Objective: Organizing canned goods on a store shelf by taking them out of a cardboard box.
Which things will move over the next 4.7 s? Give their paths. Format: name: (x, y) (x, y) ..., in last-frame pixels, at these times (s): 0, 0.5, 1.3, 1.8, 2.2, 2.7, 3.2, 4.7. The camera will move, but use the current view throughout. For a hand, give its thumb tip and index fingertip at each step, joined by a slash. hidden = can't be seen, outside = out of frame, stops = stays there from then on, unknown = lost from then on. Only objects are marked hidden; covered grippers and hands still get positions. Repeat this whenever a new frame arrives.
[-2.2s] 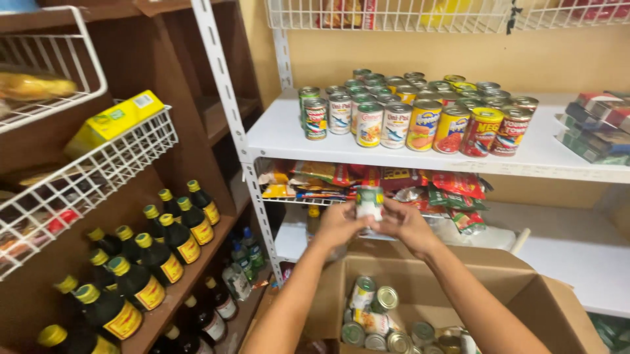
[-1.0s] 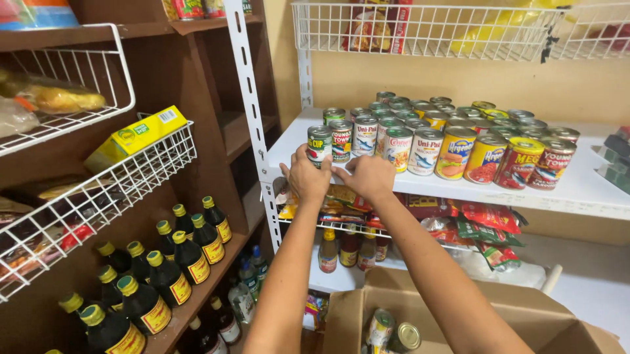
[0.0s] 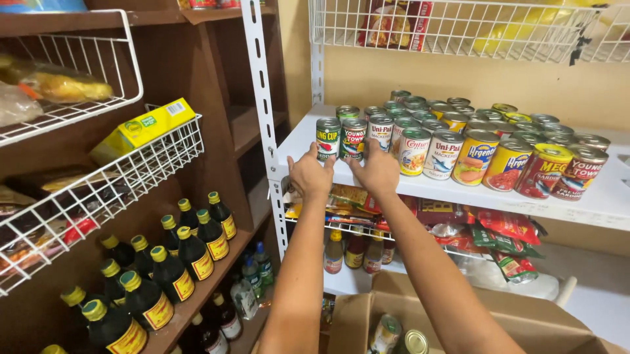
left hand: (334, 161)/(314, 144) (324, 159)/(318, 154) (327, 159)/(321, 153) (327, 160)/(321, 150) (334, 167)/(328, 152) (447, 349)/(457, 329) outside outside
right hand: (347, 162)/(368, 144) (347, 158)/(359, 146) (348, 161)/(341, 151) (349, 161)/(339, 148) (353, 162)/(349, 143) (470, 333)/(460, 338) outside outside/(461, 343)

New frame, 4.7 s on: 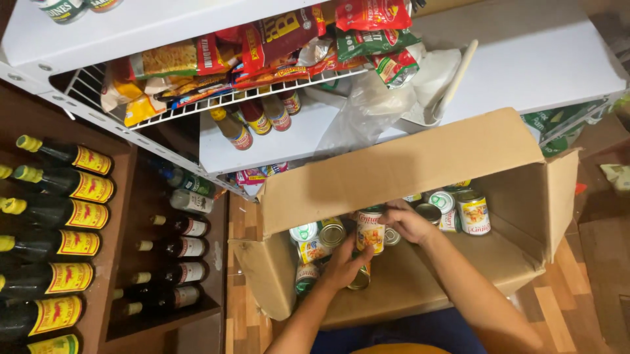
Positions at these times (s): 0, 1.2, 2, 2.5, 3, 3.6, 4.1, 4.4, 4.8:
white Century tuna can: (370, 231) (289, 135) outside outside outside outside outside outside outside
left hand: (374, 247)/(370, 228) (305, 156)/(282, 135) (164, 51)/(102, 1) (149, 36)/(127, 23) (127, 26)/(122, 21) (138, 14)/(122, 13) (142, 32)/(102, 7) (293, 154)/(288, 133) (368, 245)/(363, 243)
right hand: (386, 220)/(369, 199) (297, 148)/(292, 117) (150, 23)/outside (161, 15)/(183, 7) (167, 31)/outside (158, 63)/outside (204, 97)/(187, 68) (338, 161)/(332, 151) (376, 172)/(374, 163)

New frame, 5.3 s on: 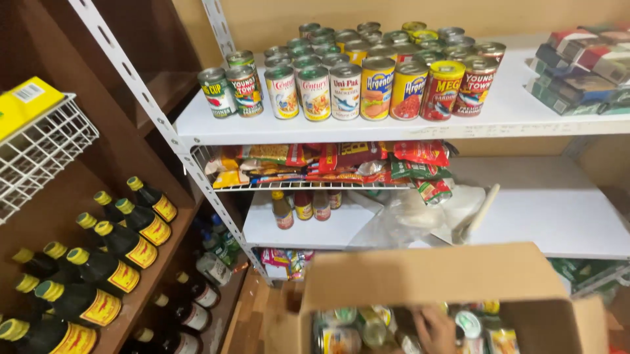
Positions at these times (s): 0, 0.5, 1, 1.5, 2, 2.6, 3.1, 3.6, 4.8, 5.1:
white Century tuna can: hidden hidden hidden hidden (394, 299) (383, 266) (367, 234) (291, 109) (282, 100) (280, 95)
left hand: (403, 336)/(402, 325) outside (397, 339)/(395, 331) (408, 350)/(397, 348) (391, 313)/(385, 289) (379, 281)/(376, 260) (369, 246)/(367, 230) (294, 138)/(274, 105) (280, 118)/(268, 107) (275, 109)/(269, 115)
right hand: (417, 310)/(416, 305) (434, 288)/(435, 286) (417, 300)/(424, 289) (344, 303)/(354, 283) (405, 296)/(398, 288) (388, 277)/(385, 257) (370, 243)/(367, 233) (297, 133)/(298, 100) (289, 118)/(296, 90) (290, 120)/(292, 110)

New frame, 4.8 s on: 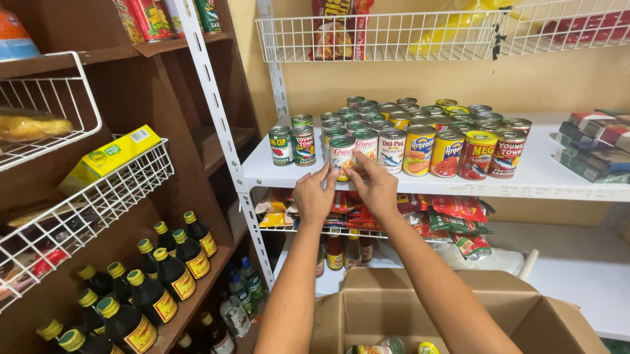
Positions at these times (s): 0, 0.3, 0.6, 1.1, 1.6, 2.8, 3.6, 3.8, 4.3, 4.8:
white Century tuna can: (366, 146) (366, 146) (366, 146) (366, 146) (366, 146) (359, 151) (347, 152) (343, 151) (354, 153) (354, 153)
white Century tuna can: (343, 157) (341, 154) (339, 152) (340, 148) (339, 150) (326, 152) (322, 152) (319, 153) (329, 152) (329, 152)
left hand: (338, 171)/(328, 162) (335, 164)/(327, 169) (335, 166)/(327, 167) (335, 163)/(326, 167) (335, 165)/(326, 169) (337, 168)/(315, 159) (330, 166)/(314, 161) (328, 167)/(312, 161) (407, 303)/(401, 285) outside/(410, 347)
right hand: (348, 172)/(356, 150) (347, 174)/(350, 166) (346, 176)/(348, 156) (344, 176)/(340, 154) (347, 179)/(350, 152) (360, 171)/(375, 141) (344, 178)/(349, 161) (344, 178)/(350, 161) (433, 303)/(427, 290) (485, 341)/(472, 331)

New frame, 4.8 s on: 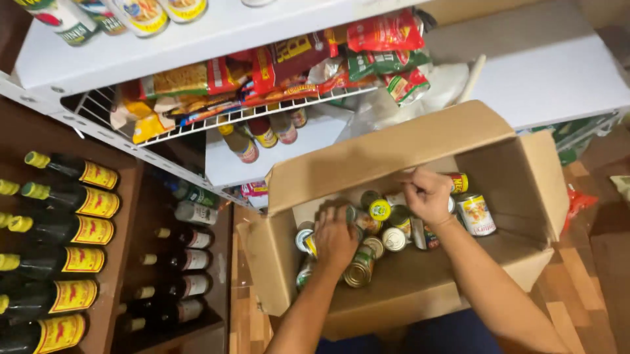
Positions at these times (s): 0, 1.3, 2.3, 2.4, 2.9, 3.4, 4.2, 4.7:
white Century tuna can: hidden (344, 244) (395, 233) (391, 232) (368, 208) (347, 168) outside outside
left hand: (351, 226)/(345, 206) (348, 230)/(334, 217) (386, 245)/(380, 221) (387, 248)/(380, 223) (372, 224)/(366, 207) (351, 183)/(341, 162) (224, 14)/outside outside
right hand: (413, 181)/(401, 176) (359, 234)/(355, 207) (419, 222)/(383, 209) (415, 218)/(383, 203) (376, 204)/(370, 202) (354, 171)/(346, 164) outside outside

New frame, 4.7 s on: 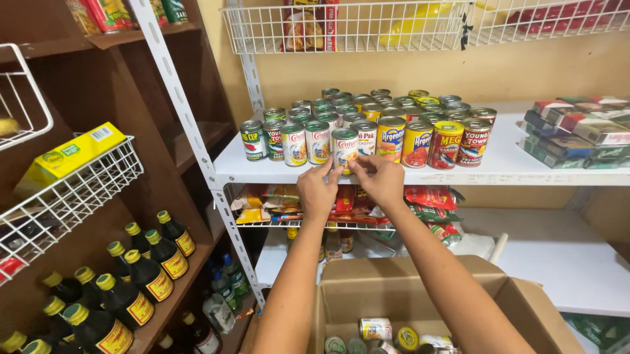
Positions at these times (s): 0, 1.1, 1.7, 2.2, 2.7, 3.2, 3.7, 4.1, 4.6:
white Century tuna can: (345, 151) (341, 145) (340, 142) (335, 141) (334, 139) (336, 139) (339, 147) (339, 147) hidden
left hand: (341, 166)/(330, 155) (339, 155)/(331, 156) (339, 150)/(328, 161) (335, 152)/(325, 156) (330, 155)/(325, 154) (334, 155)/(326, 153) (370, 243)/(369, 222) (401, 344)/(403, 337) outside/(363, 330)
right hand: (350, 163)/(359, 158) (350, 162)/(354, 140) (346, 159)/(348, 142) (346, 159)/(348, 142) (351, 166)/(352, 142) (344, 170)/(342, 145) (382, 246)/(374, 234) (437, 315)/(432, 307) (444, 345)/(436, 338)

